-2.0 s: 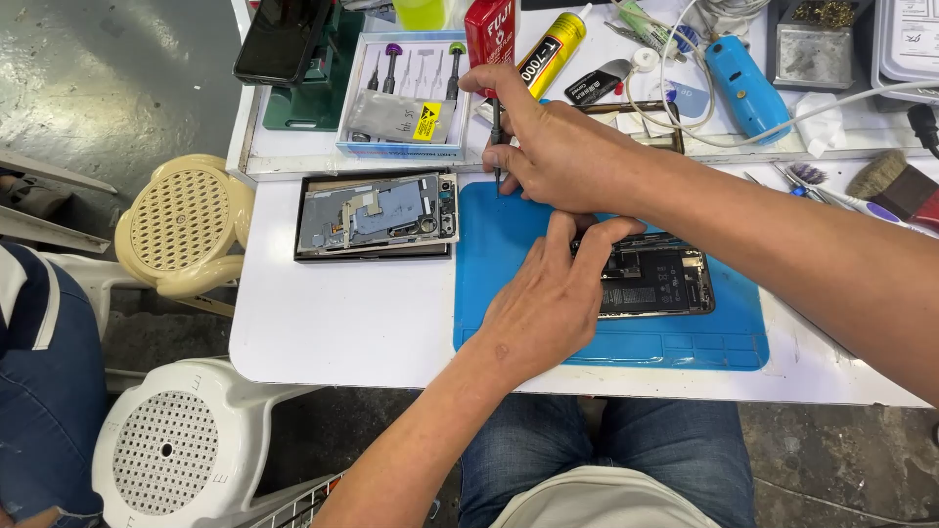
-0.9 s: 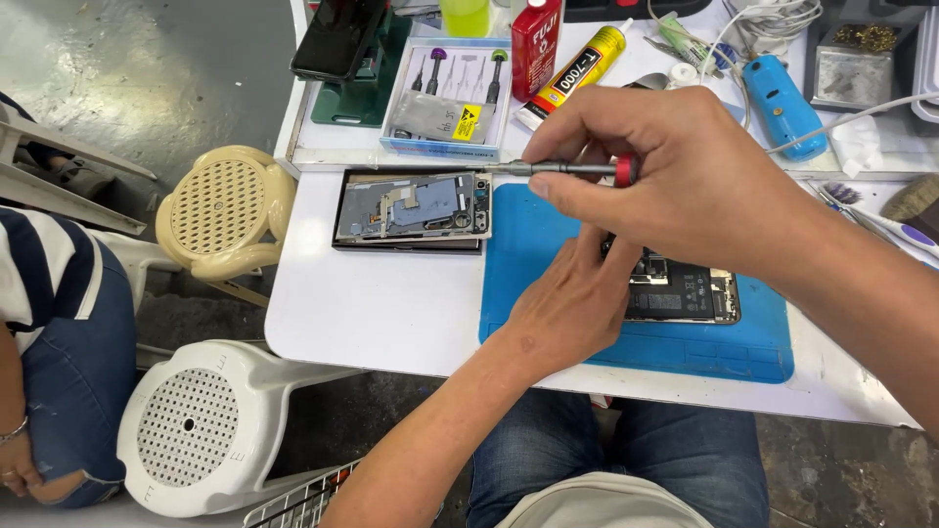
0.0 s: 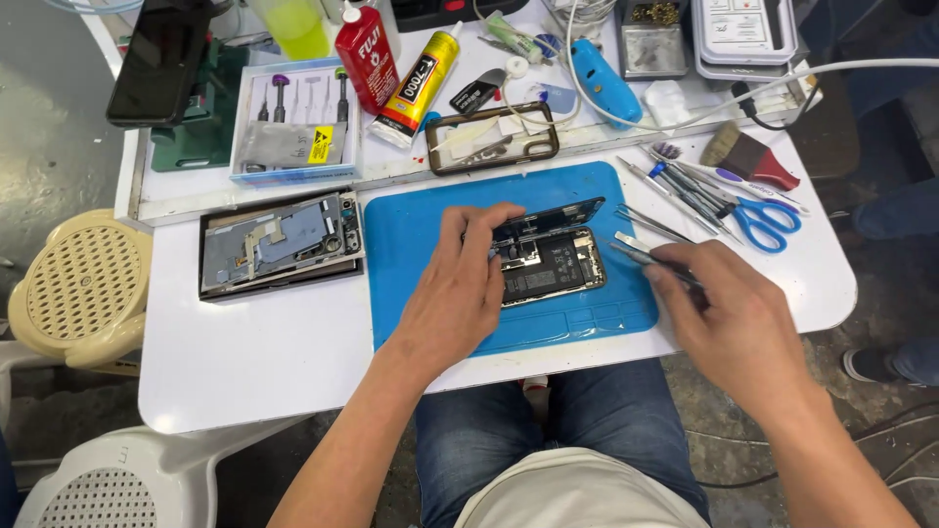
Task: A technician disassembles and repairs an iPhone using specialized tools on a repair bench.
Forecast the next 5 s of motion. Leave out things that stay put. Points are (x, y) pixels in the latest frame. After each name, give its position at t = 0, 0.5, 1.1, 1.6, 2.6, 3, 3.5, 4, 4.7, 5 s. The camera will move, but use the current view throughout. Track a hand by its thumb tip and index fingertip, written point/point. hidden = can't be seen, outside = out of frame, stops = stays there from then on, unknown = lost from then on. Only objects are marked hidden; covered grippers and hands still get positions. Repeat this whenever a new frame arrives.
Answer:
red-capped precision screwdriver: (656, 264) (632, 264) (635, 263) (656, 292) (357, 152) (358, 154) (501, 125) (568, 224) (556, 223) (554, 223)
left hand: (494, 260)/(521, 213) (495, 260)/(521, 211) (494, 262)/(525, 209) (495, 258)/(520, 211) (476, 270)/(497, 214) (475, 270)/(496, 216) (478, 263)/(503, 211) (486, 260)/(510, 191) stops
right hand: (658, 275)/(656, 256) (641, 276)/(638, 266) (644, 269)/(638, 263) (628, 306)/(639, 274) (363, 186)/(323, 110) (362, 187)/(327, 114) (495, 145)/(515, 26) (537, 235)/(584, 175) (524, 235)/(567, 176) (524, 236)/(567, 175)

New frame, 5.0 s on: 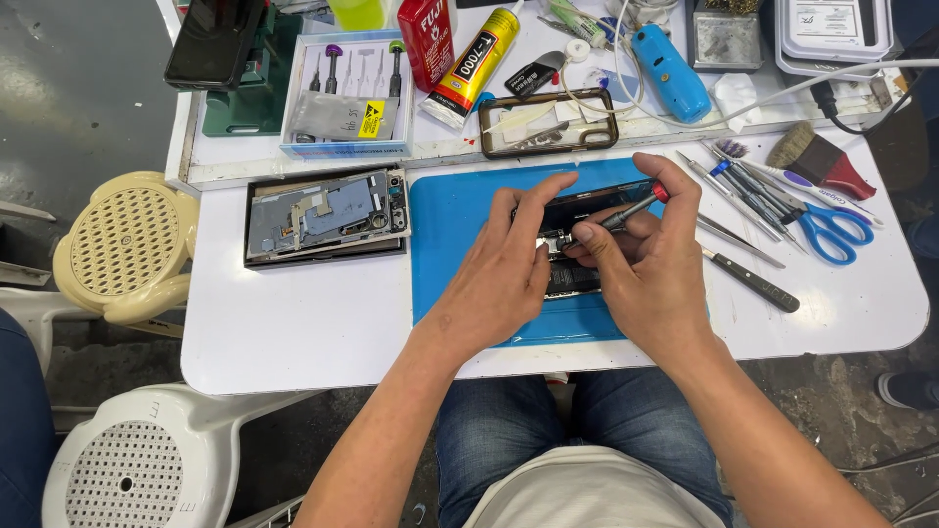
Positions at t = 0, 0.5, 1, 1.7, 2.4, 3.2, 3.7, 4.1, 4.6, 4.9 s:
opened iPhone with hinged screen: (578, 243) (572, 244) (574, 238) (566, 261) (570, 256) (595, 254) (587, 252) (588, 243) (594, 234) (601, 245)
red-capped precision screwdriver: (619, 217) (616, 220) (603, 231) hidden hidden (741, 208) (723, 210) stops
left hand: (538, 252)/(571, 176) (537, 255)/(570, 175) (537, 253)/(571, 175) (537, 256)/(566, 178) (536, 261)/(563, 192) (552, 231)/(575, 206) (561, 223)/(583, 201) (555, 219)/(576, 197) (555, 218)/(581, 197) (557, 240)/(585, 229)
right hand: (582, 228)/(634, 167) (584, 234)/(636, 168) (583, 248)/(614, 180) (566, 235)/(548, 193) (579, 232)/(556, 189) (752, 231)/(752, 201) (645, 286)/(636, 262) (597, 283)/(586, 249) (731, 230)/(717, 219) (742, 189)/(750, 190)

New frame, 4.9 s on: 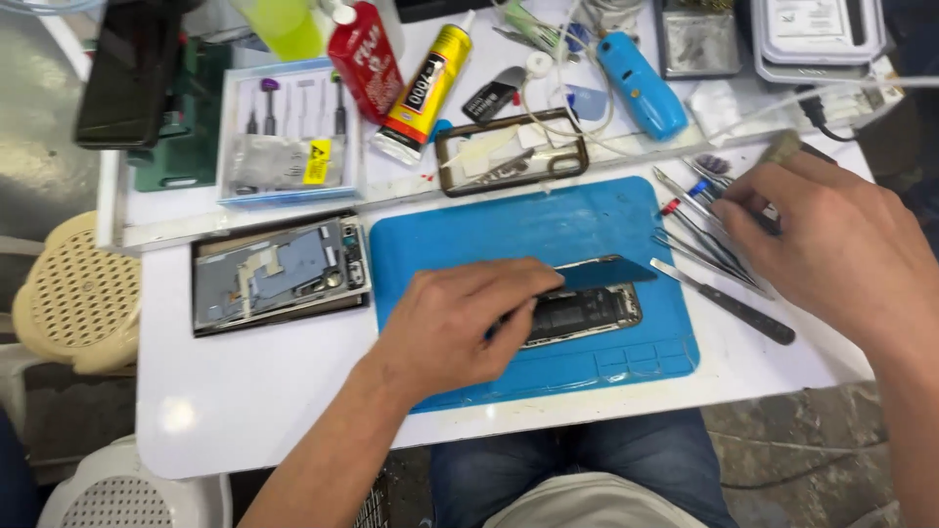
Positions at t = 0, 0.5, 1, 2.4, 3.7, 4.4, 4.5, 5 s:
opened iPhone with hinged screen: (575, 301) (574, 300) (555, 312) (553, 309) (555, 292) stops
blue-capped precision screwdriver: (738, 216) (805, 248) (376, 175) (629, 204) (614, 255) (589, 274) stops
left hand: (527, 297)/(556, 283) (546, 317)/(561, 292) (504, 328)/(534, 290) (512, 304)/(535, 271) (514, 261)/(538, 225) stops
right hand: (729, 210)/(738, 210) (774, 267)/(779, 276) (379, 221)/(317, 109) (586, 240)/(671, 95) (591, 278)/(639, 196) (597, 283)/(590, 240) (560, 285)/(573, 241) (586, 260)/(576, 229)

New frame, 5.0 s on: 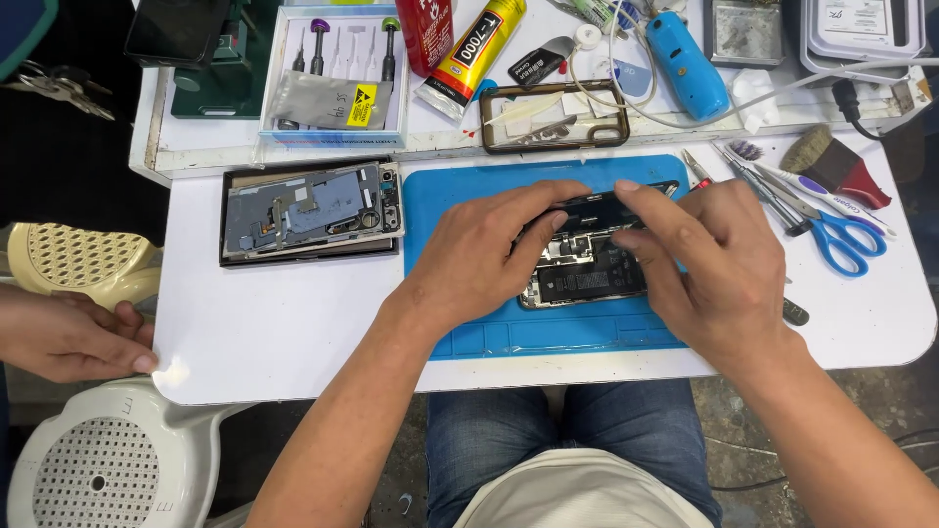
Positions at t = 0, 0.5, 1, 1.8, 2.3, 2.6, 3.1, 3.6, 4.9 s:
opened iPhone with hinged screen: (590, 254) (588, 251) (602, 271) (599, 276) (605, 276) (590, 261) (607, 262) (599, 262) (598, 256)
blue-capped precision screwdriver: (631, 243) (637, 247) (494, 101) (438, 134) (459, 126) (728, 128) (703, 194) (685, 196) (678, 204)
left hand: (559, 219)/(585, 190) (556, 218)/(582, 186) (562, 274)/(580, 247) (563, 288)/(579, 253) (565, 284)/(582, 253) (552, 237)/(586, 198) (565, 226)/(591, 217) (589, 247)/(589, 224) (558, 225)/(582, 224)
right hand: (631, 221)/(629, 187) (626, 269)/(659, 188) (482, 142)/(474, 12) (428, 168)/(401, 67) (450, 158)/(430, 45) (670, 151)/(847, 8) (671, 211)/(791, 123) (652, 211)/(763, 127) (646, 220)/(743, 134)

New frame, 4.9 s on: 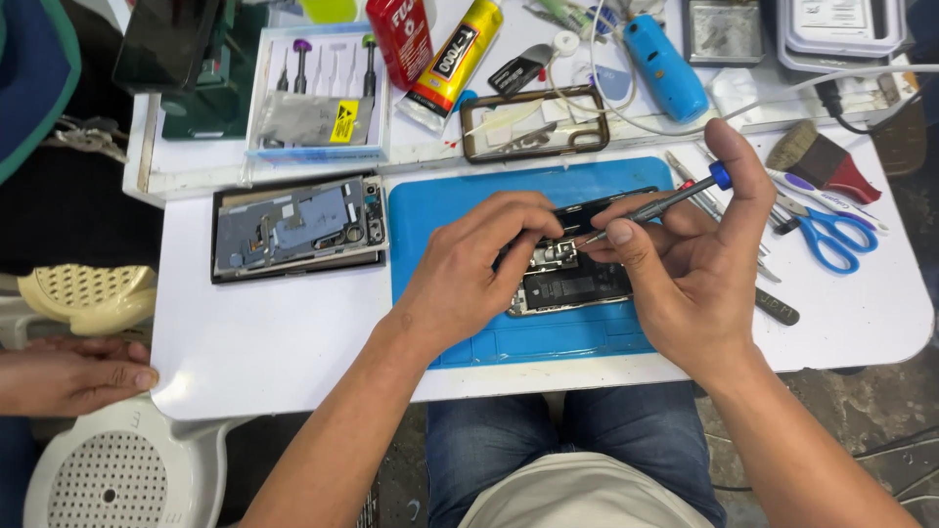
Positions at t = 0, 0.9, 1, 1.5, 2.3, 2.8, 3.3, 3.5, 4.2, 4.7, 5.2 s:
opened iPhone with hinged screen: (575, 264) (565, 262) (564, 262) (558, 264) (562, 268) (559, 267) (577, 280) (582, 280) (579, 286) (574, 269) (586, 267)
blue-capped precision screwdriver: (650, 210) (618, 224) (616, 223) hidden hidden (576, 250) (412, 129) (399, 141) (399, 152) (680, 174) (671, 204)
left hand: (534, 234)/(558, 232) (535, 229)/(560, 199) (534, 230)/(559, 200) (533, 230)/(558, 199) (530, 231)/(557, 199) (529, 232)/(554, 203) (533, 286)/(570, 249) (539, 289)/(570, 257) (532, 282)/(568, 254) (533, 240)/(562, 207) (569, 252)/(565, 234)
right hand: (620, 226)/(710, 138) (589, 242)/(643, 162) (590, 243)/(642, 163) (583, 264)/(561, 225) (567, 237)/(569, 198) (570, 271)/(572, 201) (408, 165)/(370, 55) (390, 173)/(357, 75) (394, 189)/(360, 94) (642, 191)/(765, 70) (640, 216)/(746, 137)

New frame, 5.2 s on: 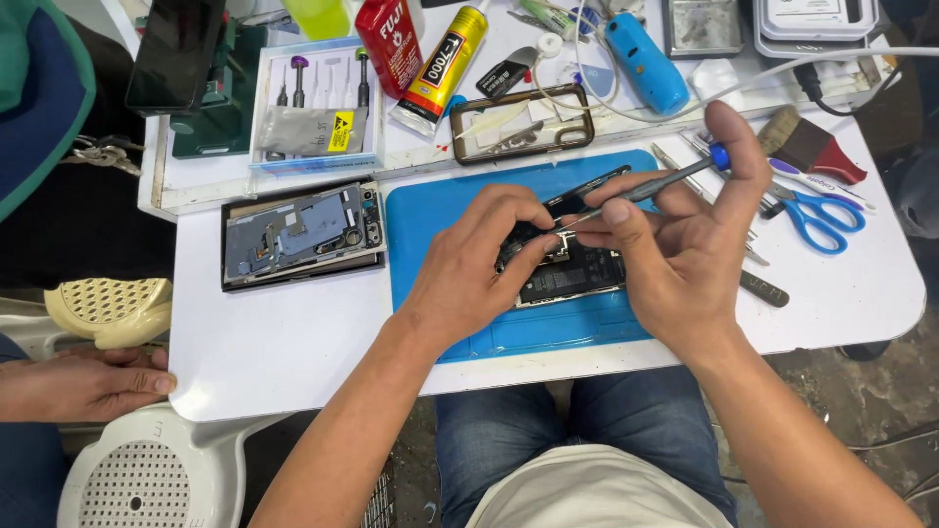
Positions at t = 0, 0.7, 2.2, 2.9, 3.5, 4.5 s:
opened iPhone with hinged screen: (569, 255) (570, 258) (567, 254) (547, 259) (543, 254) (534, 262)
blue-capped precision screwdriver: (643, 191) (636, 190) (639, 191) (568, 231) (544, 249) hidden
left hand: (552, 242)/(548, 226) (547, 237)/(551, 226) (527, 228)/(544, 224) (524, 222)/(545, 193) (518, 221)/(541, 189) (521, 222)/(537, 191)
right hand: (615, 204)/(707, 123) (607, 205)/(701, 116) (608, 205)/(698, 119) (553, 253)/(582, 183) (539, 266)/(528, 215) (527, 233)/(514, 202)

